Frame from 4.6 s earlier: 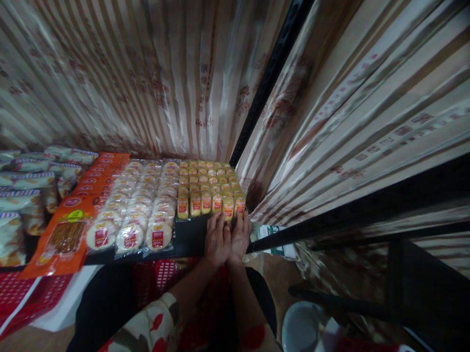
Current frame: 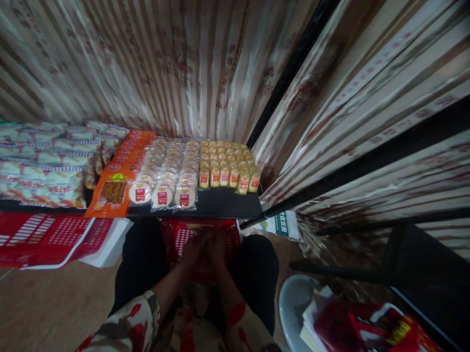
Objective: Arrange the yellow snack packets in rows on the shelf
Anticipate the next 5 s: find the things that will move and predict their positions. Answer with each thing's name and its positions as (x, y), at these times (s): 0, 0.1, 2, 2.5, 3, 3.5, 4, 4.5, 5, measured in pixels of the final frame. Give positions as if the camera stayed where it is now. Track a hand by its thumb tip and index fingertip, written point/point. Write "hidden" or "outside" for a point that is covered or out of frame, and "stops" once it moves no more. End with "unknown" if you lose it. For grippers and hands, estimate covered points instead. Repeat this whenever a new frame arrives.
yellow snack packet with red label: hidden hidden (215, 237) (211, 237) (214, 235) (214, 229) (219, 222) (223, 212) (230, 199)
left hand: (205, 238)/(204, 244) (205, 239)/(205, 242) (210, 238)/(210, 243) (211, 238)/(210, 244) (208, 236)/(214, 238) (209, 229)/(213, 231) (213, 224)/(215, 222) (217, 215)/(219, 212) (222, 203)/(225, 200)
right hand: (212, 236)/(209, 231) (213, 237)/(210, 231) (217, 234)/(219, 232) (217, 234)/(216, 231) (219, 233)/(220, 229) (218, 233)/(218, 229) (223, 229)/(223, 223) (229, 218)/(229, 214) (234, 207)/(233, 200)

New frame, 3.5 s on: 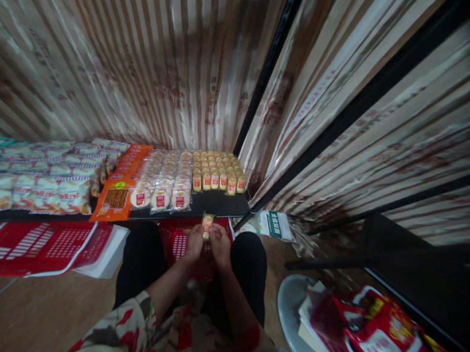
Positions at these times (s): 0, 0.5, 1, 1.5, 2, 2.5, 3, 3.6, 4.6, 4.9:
yellow snack packet with red label: (207, 226) (212, 220) (215, 210) (220, 199) (220, 198) (222, 194) (223, 187) stops
left hand: (203, 227)/(207, 228) (207, 222)/(208, 221) (210, 214)/(211, 211) (214, 203)/(216, 200) (215, 202)/(218, 200) (216, 199)/(219, 195) (218, 195)/(221, 189) (218, 194)/(221, 189) (221, 199)/(226, 189) (220, 200)/(226, 189)
right hand: (211, 229)/(211, 226) (215, 225)/(215, 221) (220, 215)/(219, 212) (224, 205)/(223, 200) (224, 205)/(223, 198) (224, 202)/(225, 193) (226, 198)/(226, 189) (230, 199)/(227, 192) (233, 199)/(232, 189) (233, 199)/(232, 189)

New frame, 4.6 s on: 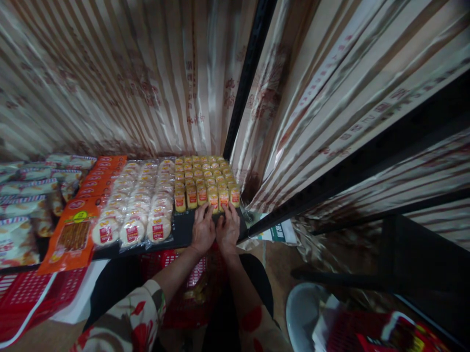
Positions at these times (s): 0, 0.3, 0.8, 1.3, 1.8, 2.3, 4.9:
left hand: (210, 220)/(215, 206) (209, 221)/(215, 207) (209, 220)/(215, 206) (211, 219)/(215, 207) (211, 222)/(216, 209) (205, 253)/(209, 244) unknown
right hand: (224, 218)/(223, 205) (224, 218)/(222, 205) (224, 217)/(222, 205) (223, 218)/(222, 205) (226, 221)/(221, 209) (211, 250)/(205, 241) unknown

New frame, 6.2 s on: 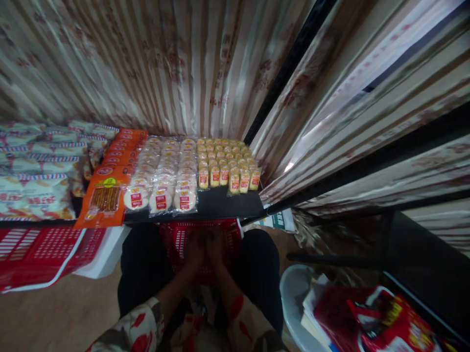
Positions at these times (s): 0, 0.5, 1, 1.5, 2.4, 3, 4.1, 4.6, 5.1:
yellow snack packet with red label: hidden hidden (206, 238) (211, 236) (223, 235) (221, 231) (214, 223) (214, 224) (218, 222)
left hand: (202, 240)/(206, 234) (206, 241)/(205, 237) (206, 243)/(204, 239) (211, 245)/(209, 237) (220, 246)/(220, 240) (223, 242)/(218, 231) (211, 231)/(215, 233) (210, 223)/(212, 231) (215, 211)/(215, 223)
right hand: (209, 235)/(206, 231) (213, 233)/(215, 226) (212, 237)/(214, 229) (215, 235)/(219, 228) (229, 235)/(230, 230) (228, 231)/(228, 225) (219, 230)/(218, 224) (222, 229)/(220, 211) (220, 224)/(216, 208)

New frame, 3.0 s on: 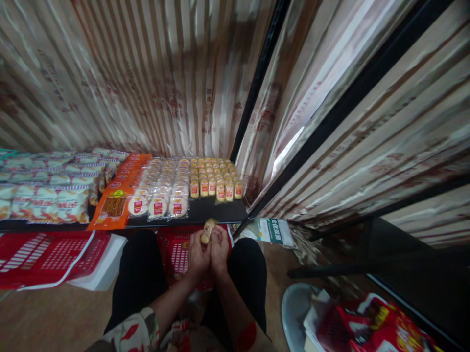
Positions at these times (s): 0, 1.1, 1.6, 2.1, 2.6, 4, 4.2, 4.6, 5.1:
yellow snack packet with red label: (208, 232) (202, 226) (202, 226) (204, 222) (207, 212) (212, 193) stops
left hand: (209, 241)/(206, 233) (199, 232)/(203, 235) (198, 224)/(199, 232) (201, 213)/(201, 223) (204, 207)/(205, 213) (208, 201)/(209, 196) (208, 202)/(211, 197) (208, 203)/(212, 198) (211, 206)/(213, 198)
right hand: (213, 231)/(215, 228) (206, 231)/(206, 227) (208, 229)/(206, 215) (206, 225)/(203, 211) (210, 214)/(208, 210) (216, 202)/(216, 194) (216, 203)/(215, 195) (221, 203)/(218, 194) (220, 205)/(219, 193)

